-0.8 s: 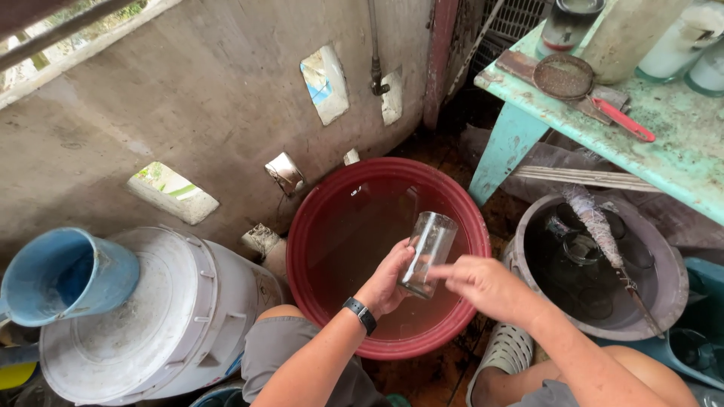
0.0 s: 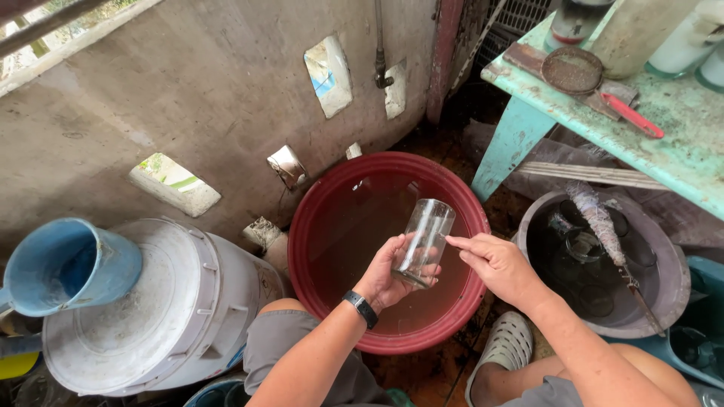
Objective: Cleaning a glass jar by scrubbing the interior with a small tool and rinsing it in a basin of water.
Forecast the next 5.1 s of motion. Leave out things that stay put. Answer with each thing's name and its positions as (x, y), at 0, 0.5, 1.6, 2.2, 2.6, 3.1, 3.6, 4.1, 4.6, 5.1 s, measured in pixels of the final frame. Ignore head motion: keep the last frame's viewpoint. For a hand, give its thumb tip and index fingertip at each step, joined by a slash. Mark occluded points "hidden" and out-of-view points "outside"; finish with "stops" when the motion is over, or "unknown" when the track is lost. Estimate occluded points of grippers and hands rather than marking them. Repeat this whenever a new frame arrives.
clear glass jar: (424, 242) (428, 245) (432, 250) stops
left hand: (405, 236)/(421, 234) (412, 241)/(421, 232) (422, 249)/(425, 236) (425, 251)/(425, 237) (427, 251)/(426, 237) (427, 251)/(427, 239) (423, 248)/(427, 238) (420, 247)/(427, 237) (424, 254)/(425, 229) (429, 258)/(424, 230)
right hand: (459, 265)/(443, 252) (454, 264)/(442, 254) (462, 257)/(447, 245) (468, 250)/(453, 237) (466, 256)/(450, 241) (469, 249)/(454, 232) (471, 245)/(457, 227) (474, 241)/(463, 223) (469, 247)/(457, 239) (464, 259)/(447, 244)

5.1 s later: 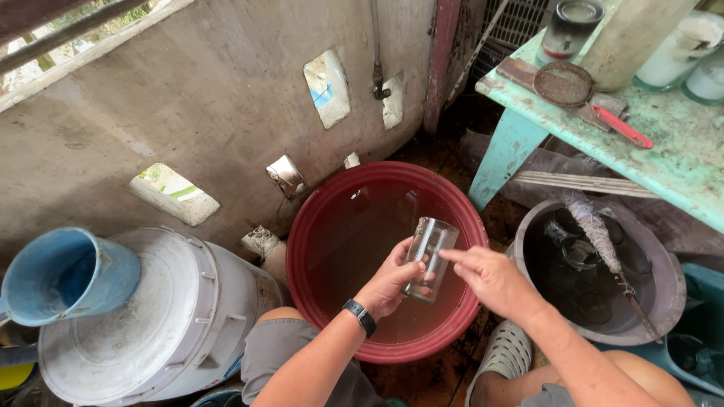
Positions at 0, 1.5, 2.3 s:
left hand: (425, 266)/(420, 238) (433, 275)/(425, 249) (438, 283)/(419, 244)

